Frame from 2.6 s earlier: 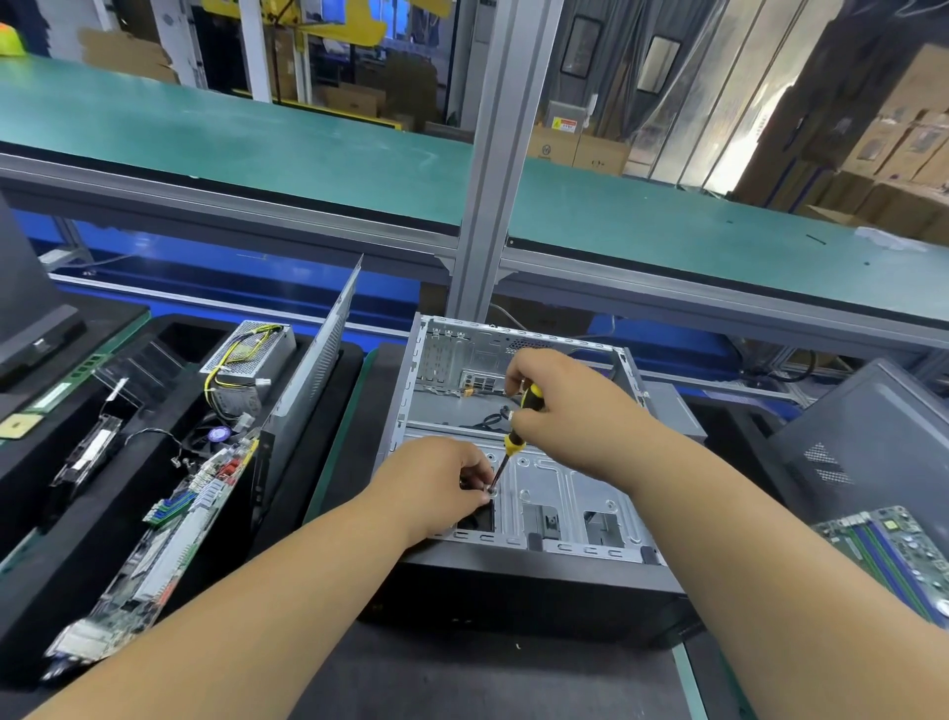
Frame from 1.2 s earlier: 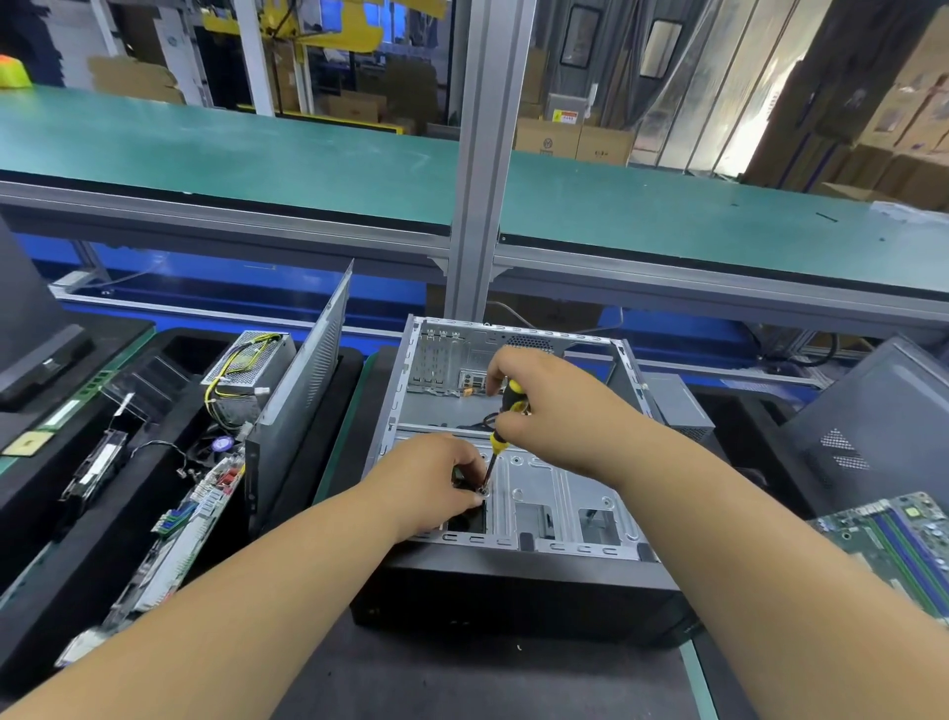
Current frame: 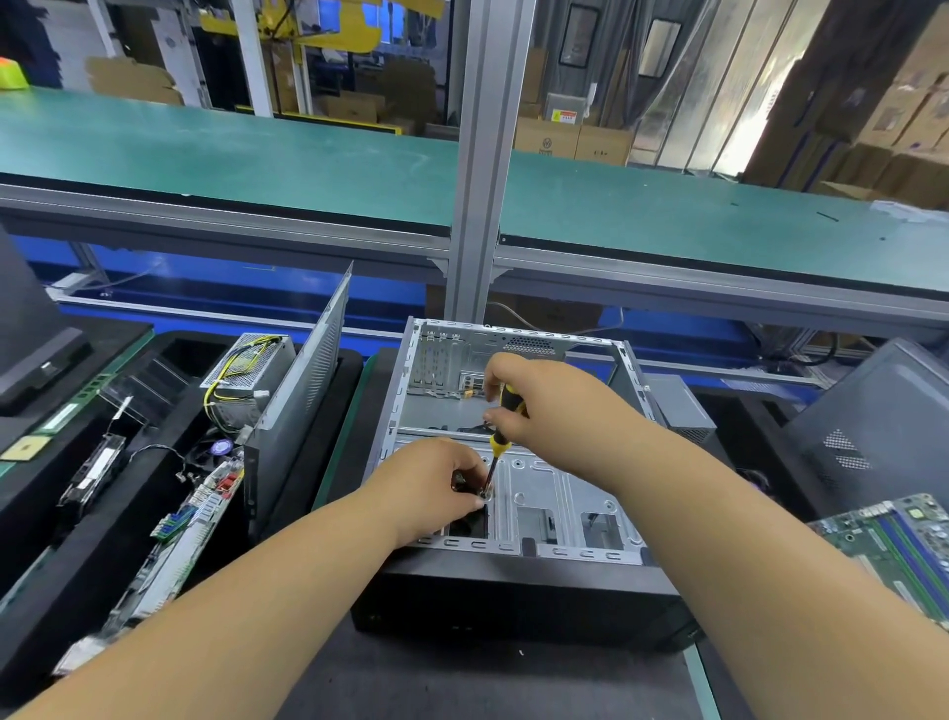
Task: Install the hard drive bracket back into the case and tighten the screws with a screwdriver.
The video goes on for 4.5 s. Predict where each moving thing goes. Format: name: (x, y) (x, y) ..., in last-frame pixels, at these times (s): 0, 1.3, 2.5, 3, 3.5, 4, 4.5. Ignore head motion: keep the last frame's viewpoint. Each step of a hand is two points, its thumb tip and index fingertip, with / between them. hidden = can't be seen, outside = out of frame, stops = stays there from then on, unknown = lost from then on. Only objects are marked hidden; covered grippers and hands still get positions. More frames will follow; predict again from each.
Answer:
yellow and black screwdriver: (501, 434) (718, 393) (696, 384) (478, 377) (437, 394) (426, 418) (425, 425)
left hand: (482, 496)/(487, 485) (605, 473)/(605, 473) (638, 462)/(639, 466) (404, 465)/(390, 435) (368, 448)/(389, 418) (373, 482)/(394, 454) (400, 501)/(402, 471)
right hand: (484, 408)/(489, 394) (740, 368)/(753, 375) (717, 363)/(722, 369) (482, 352)/(493, 361) (435, 372)/(447, 374) (424, 394)/(432, 396) (422, 402)/(431, 402)

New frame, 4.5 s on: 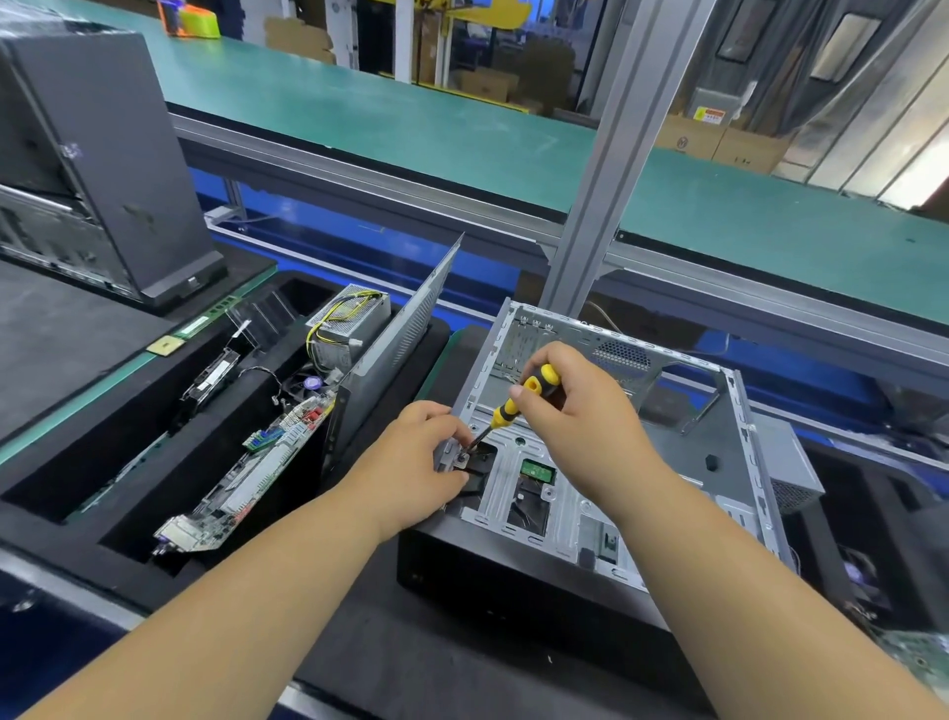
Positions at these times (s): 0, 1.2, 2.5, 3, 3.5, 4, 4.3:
yellow and black screwdriver: (510, 408) (474, 398) stops
right hand: (512, 385)/(522, 386) (459, 362)/(462, 371) (482, 374)/(478, 365) (479, 379)/(470, 367) (469, 377)/(471, 364) (475, 372)/(479, 364) (450, 359)/(483, 383)

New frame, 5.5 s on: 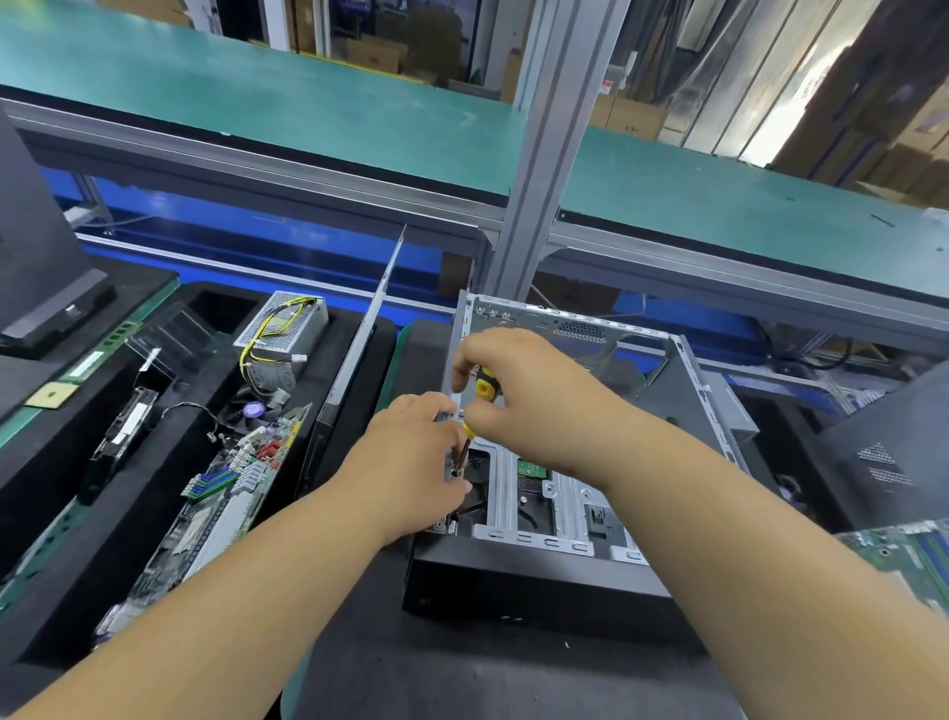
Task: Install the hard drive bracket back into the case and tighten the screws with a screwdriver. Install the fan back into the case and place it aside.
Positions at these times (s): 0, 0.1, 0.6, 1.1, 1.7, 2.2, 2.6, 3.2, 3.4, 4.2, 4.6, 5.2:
yellow and black screwdriver: (474, 416) (473, 418) (480, 417) (491, 417) (537, 400) (606, 393) (730, 384) outside outside (867, 622) (862, 627) (877, 633)
left hand: (472, 476)/(463, 449) (473, 476)/(465, 443) (469, 472)/(460, 445) (467, 471)/(459, 443) (469, 465)/(464, 463) (460, 455)/(459, 448) (533, 429)/(536, 440) (893, 573)/(898, 574) (904, 605)/(891, 597) (859, 562)/(864, 565) (856, 559)/(863, 567) (804, 520)/(819, 522)
right hand: (468, 400)/(453, 393) (463, 403)/(451, 404) (478, 388)/(474, 371) (481, 395)/(485, 373) (527, 380)/(532, 365) (582, 373)/(596, 362) (711, 349)/(725, 359) (934, 532)/(920, 525) outside/(940, 563) (863, 638)/(860, 625) (856, 635)/(856, 631) (847, 537)/(861, 538)

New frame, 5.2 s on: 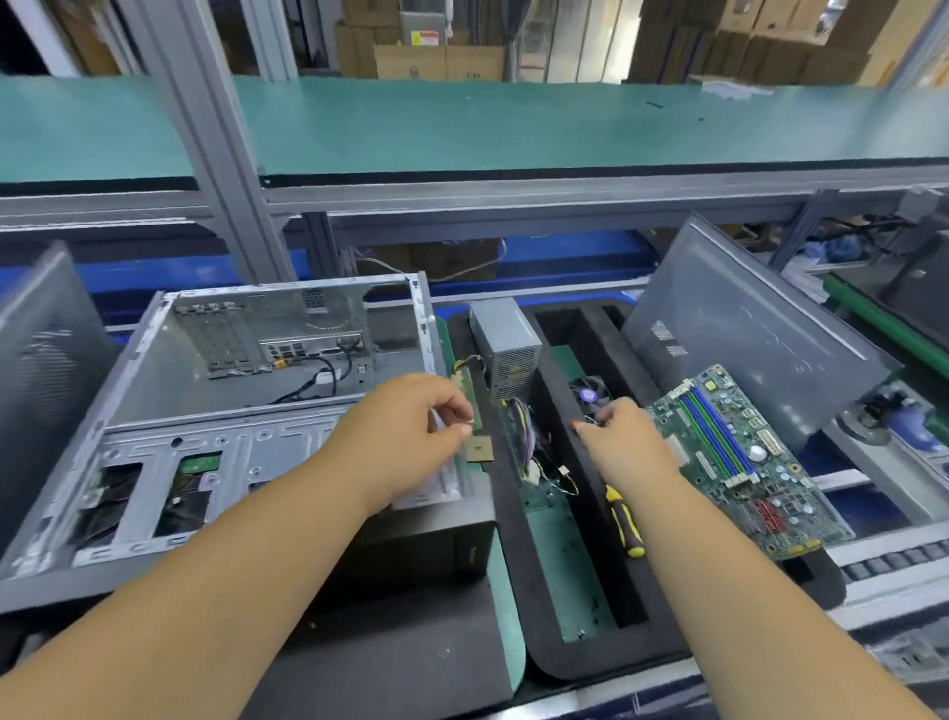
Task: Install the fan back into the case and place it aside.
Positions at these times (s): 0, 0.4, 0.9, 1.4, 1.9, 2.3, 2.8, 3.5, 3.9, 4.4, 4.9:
hard drive with green circuit board: (151, 497) (151, 497) (151, 497) (152, 490) (201, 468) (219, 419) (252, 370) (303, 367) (356, 389) (465, 417) (521, 392)
left hand: (464, 427)/(472, 425) (211, 423)/(230, 399) (143, 463)/(179, 390) (130, 460)/(173, 386) (86, 398)/(124, 355) (92, 384)/(123, 346) (106, 353)/(123, 318) (251, 339)/(271, 351) (311, 348)/(332, 359) (427, 360)/(430, 374) (495, 342)/(494, 343)
right hand: (581, 424)/(598, 419) (363, 332)/(369, 332) (200, 465)/(210, 408) (191, 463)/(198, 404) (229, 401)/(238, 401) (249, 375)/(250, 382) (286, 326)/(282, 333) (332, 302)/(340, 308) (317, 353)/(325, 343) (433, 375)/(439, 372) (585, 455)/(584, 451)

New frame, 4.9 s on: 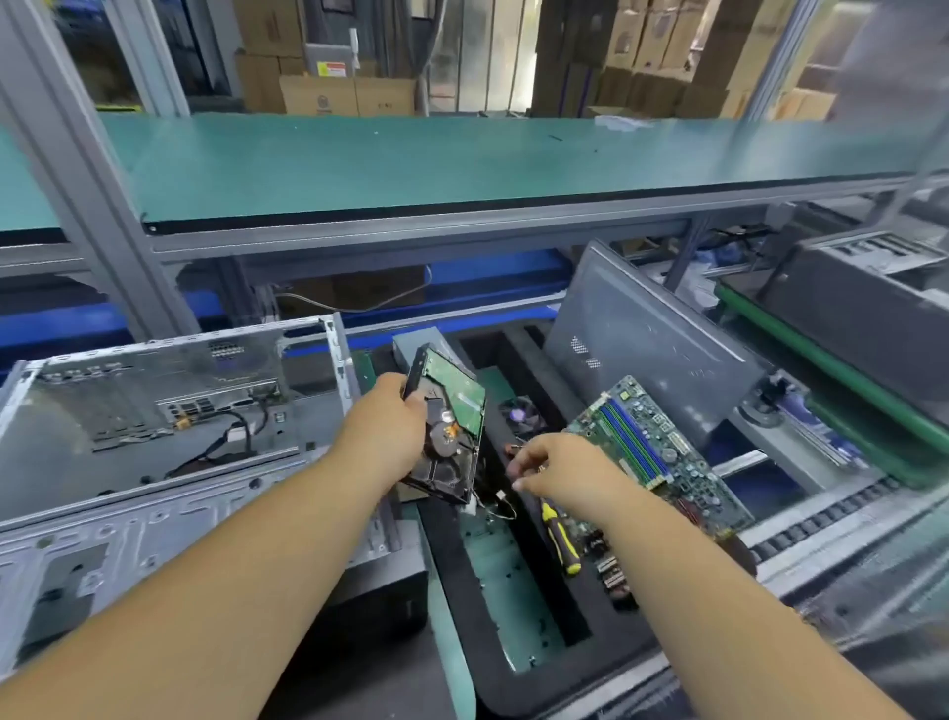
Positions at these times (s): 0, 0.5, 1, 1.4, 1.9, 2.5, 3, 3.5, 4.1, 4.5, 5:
hard drive with green circuit board: (446, 428) (491, 445) (530, 367) (534, 383) (537, 401) (549, 392) stops
open metal computer case: (185, 497) (185, 497) (185, 497) (185, 497) (185, 497) (185, 497) (210, 503) (192, 502) (140, 324) (149, 338) (155, 370)
left hand: (412, 383)/(413, 382) (465, 396)/(479, 387) (446, 390)/(456, 374) (442, 387)/(455, 381) (443, 381)/(457, 376) (346, 389)/(363, 371) (34, 471)/outside outside outside outside outside
right hand: (513, 484)/(512, 481) (533, 419)/(540, 401) (554, 341)/(571, 336) (549, 361)/(562, 357) (559, 396)/(573, 387) (430, 365)/(451, 351) (327, 416)/(362, 418) (366, 435)/(360, 427) (314, 336)/(303, 312) (315, 353)/(305, 338) (338, 406)/(335, 406)

